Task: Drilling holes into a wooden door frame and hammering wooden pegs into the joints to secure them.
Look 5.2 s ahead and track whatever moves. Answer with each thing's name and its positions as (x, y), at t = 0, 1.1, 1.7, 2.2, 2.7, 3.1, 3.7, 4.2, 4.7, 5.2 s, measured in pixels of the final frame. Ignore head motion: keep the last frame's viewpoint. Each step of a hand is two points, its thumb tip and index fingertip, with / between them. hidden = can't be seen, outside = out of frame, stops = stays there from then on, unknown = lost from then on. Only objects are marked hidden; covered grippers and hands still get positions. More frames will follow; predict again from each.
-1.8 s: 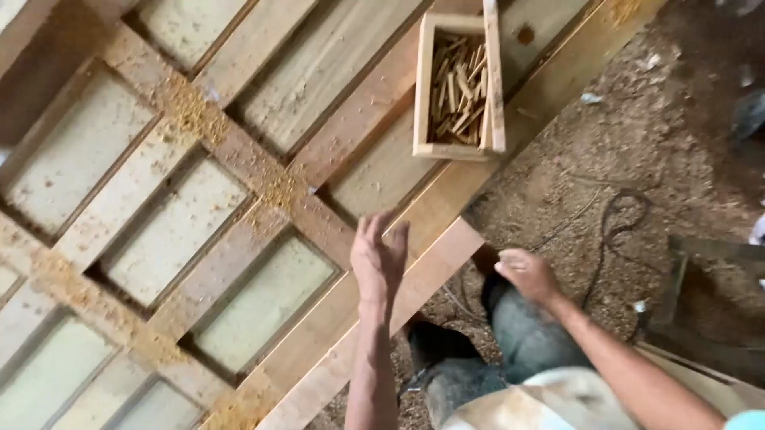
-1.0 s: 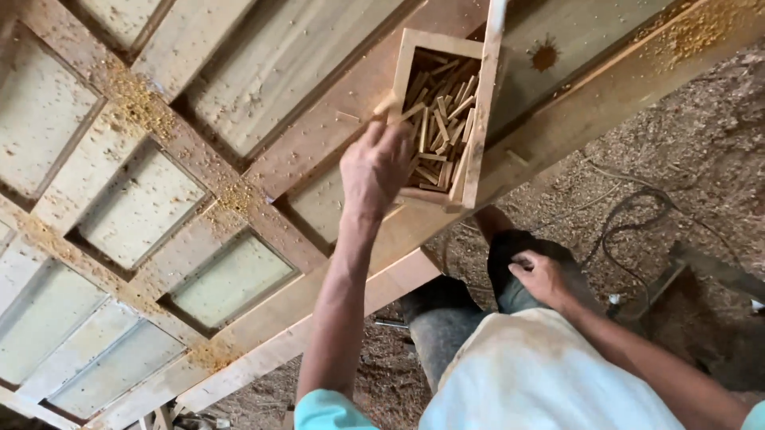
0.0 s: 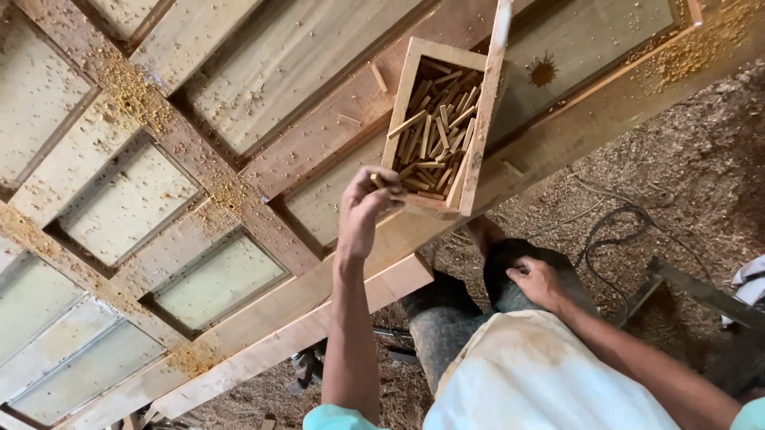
handful of wooden pegs: (382, 184) (435, 159) (426, 163) (407, 160) (380, 156) (401, 192) (427, 238) outside outside outside
left hand: (388, 196)/(394, 176) (441, 171)/(439, 161) (414, 174)/(411, 168) (415, 182)/(419, 182) (387, 172)/(390, 137) (427, 180)/(429, 183) (450, 247)/(441, 217) outside outside outside
right hand: (507, 269)/(511, 264) (506, 268)/(511, 263) (508, 267)/(512, 261) (505, 265)/(508, 259) (503, 265)/(505, 259) (502, 261)/(506, 254) (520, 250)/(518, 248) (402, 389)/(406, 389) outside outside

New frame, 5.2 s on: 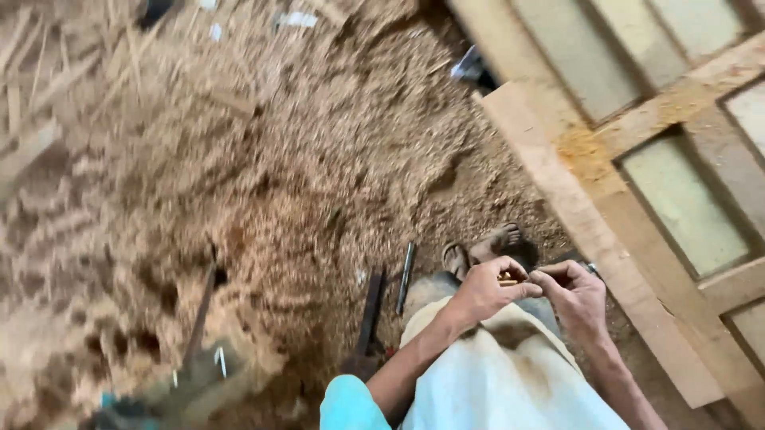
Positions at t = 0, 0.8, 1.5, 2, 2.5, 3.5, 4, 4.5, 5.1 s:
handful of wooden pegs: (508, 278) (499, 65) hidden hidden outside outside outside outside outside
left hand: (543, 292)/(527, 281) (511, 70)/(509, 73) unknown
right hand: (535, 270)/(540, 265) (616, 155)/(611, 151) outside outside (703, 95)/(698, 111) outside outside outside outside

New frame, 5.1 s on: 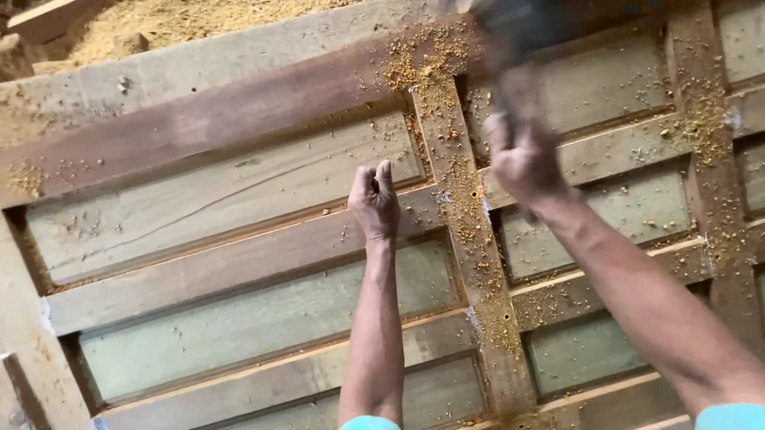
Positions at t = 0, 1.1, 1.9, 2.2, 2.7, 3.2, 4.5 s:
claw hammer with dark handle: (512, 84) (593, 244) (571, 256) (652, 261) (541, 252) (541, 222) (634, 382)
handful of wooden pegs: (375, 184) (462, 200) hidden hidden hidden hidden (500, 333)
left hand: (386, 167)/(384, 180) (476, 198)/(476, 185) (412, 227)/(407, 210) (405, 224)/(401, 209) (409, 221)/(401, 206) (406, 224)/(396, 209) (513, 331)/(511, 325)
right hand: (498, 118)/(521, 65) (592, 280)/(611, 237) (540, 283)/(549, 240) (594, 279)/(686, 272) (538, 289)/(531, 240) (546, 252)/(558, 219) (638, 418)/(639, 380)

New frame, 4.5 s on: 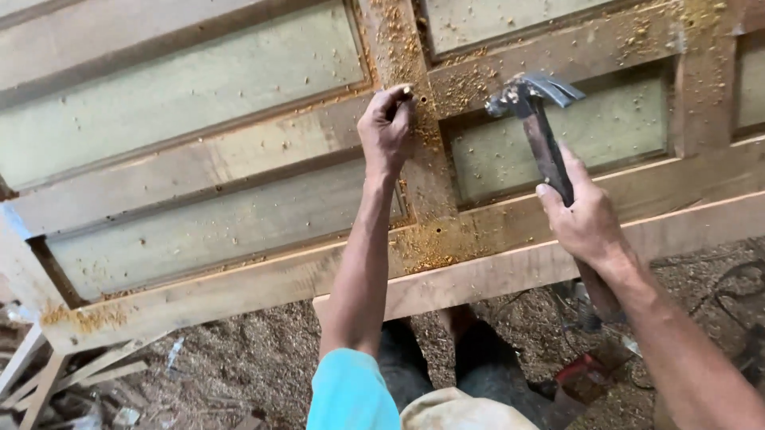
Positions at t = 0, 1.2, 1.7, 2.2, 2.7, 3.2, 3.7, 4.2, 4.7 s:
claw hammer with dark handle: (544, 149) (490, 110) (526, 153) (479, 129) (495, 109) (540, 195) (515, 243) (478, 235) (486, 231)
handful of wooden pegs: (397, 102) (385, 242) (400, 278) (430, 289) (466, 312) (434, 248) (440, 249) hidden hidden
left hand: (413, 99)/(409, 89) (369, 230)/(374, 208) (422, 289)/(407, 257) (415, 284)/(432, 279) (475, 315)/(463, 306) (442, 247)/(437, 242) (445, 246)/(440, 243) (448, 283)/(436, 281) (445, 278)/(437, 278)
right hand: (542, 188)/(551, 149) (477, 158)/(489, 131) (482, 187)/(508, 168) (490, 158)/(505, 151) (493, 149)/(514, 137) (550, 231)/(572, 225) (538, 272)/(553, 255) (500, 258)/(514, 243) (504, 258)/(517, 243)

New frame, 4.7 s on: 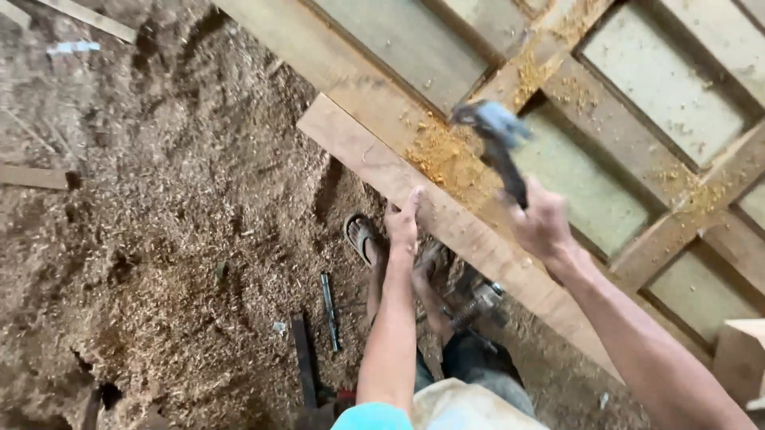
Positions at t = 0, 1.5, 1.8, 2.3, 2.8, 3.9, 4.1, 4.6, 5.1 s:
claw hammer with dark handle: (504, 167) outside outside outside (730, 368) (719, 252) outside outside (723, 241)
small wooden peg: hidden hidden hidden outside (704, 202) (704, 207) (704, 208) (704, 208) hidden
left hand: (420, 189)/(408, 188) (752, 329)/(757, 327) outside outside (711, 210)/(718, 200) (703, 257)/(681, 205) (693, 255)/(669, 206) stops
right hand: (494, 195)/(509, 197) outside outside outside (716, 396)/(718, 398) (715, 280)/(719, 277) outside outside (715, 267)/(725, 272)

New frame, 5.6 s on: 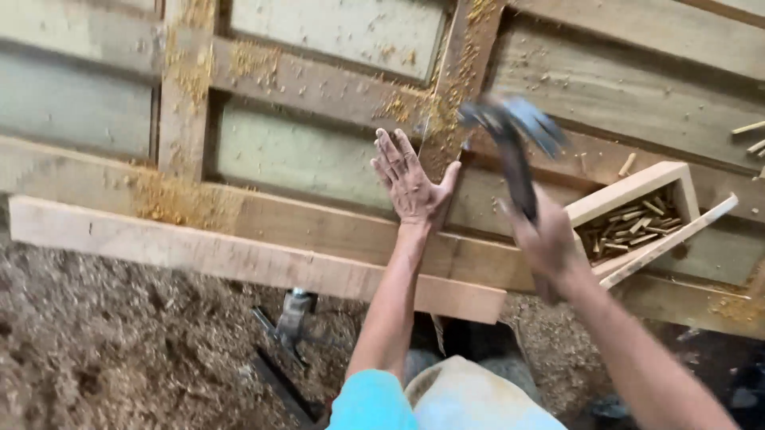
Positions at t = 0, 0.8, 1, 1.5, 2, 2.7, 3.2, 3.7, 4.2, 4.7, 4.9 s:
claw hammer with dark handle: (516, 167) (492, 386) (493, 382) (508, 373) (504, 358) (507, 363) (497, 356) (506, 320) (505, 343) (510, 348) (512, 347)
few wooden pegs: hidden hidden hidden (673, 196) hidden hidden (692, 225) (689, 207) (641, 215) (645, 220) (637, 219)
left hand: (459, 167)/(398, 132) (651, 230)/(647, 225) (645, 232)/(643, 224) (675, 208)/(671, 194) (653, 215)/(643, 221) (628, 226)/(632, 225) (699, 237)/(692, 230) (703, 223)/(703, 206) (655, 226)/(643, 219) (641, 227)/(651, 227) (634, 237)/(612, 233)
right hand: (495, 208)/(511, 222) (486, 418)/(484, 409) (487, 412)/(480, 405) (498, 402)/(496, 400) (496, 386)/(493, 374) (501, 389)/(494, 381) (494, 385)/(487, 374) (501, 342)/(494, 344) (503, 376)/(496, 370) (507, 380)/(498, 372) (508, 380)/(500, 365)

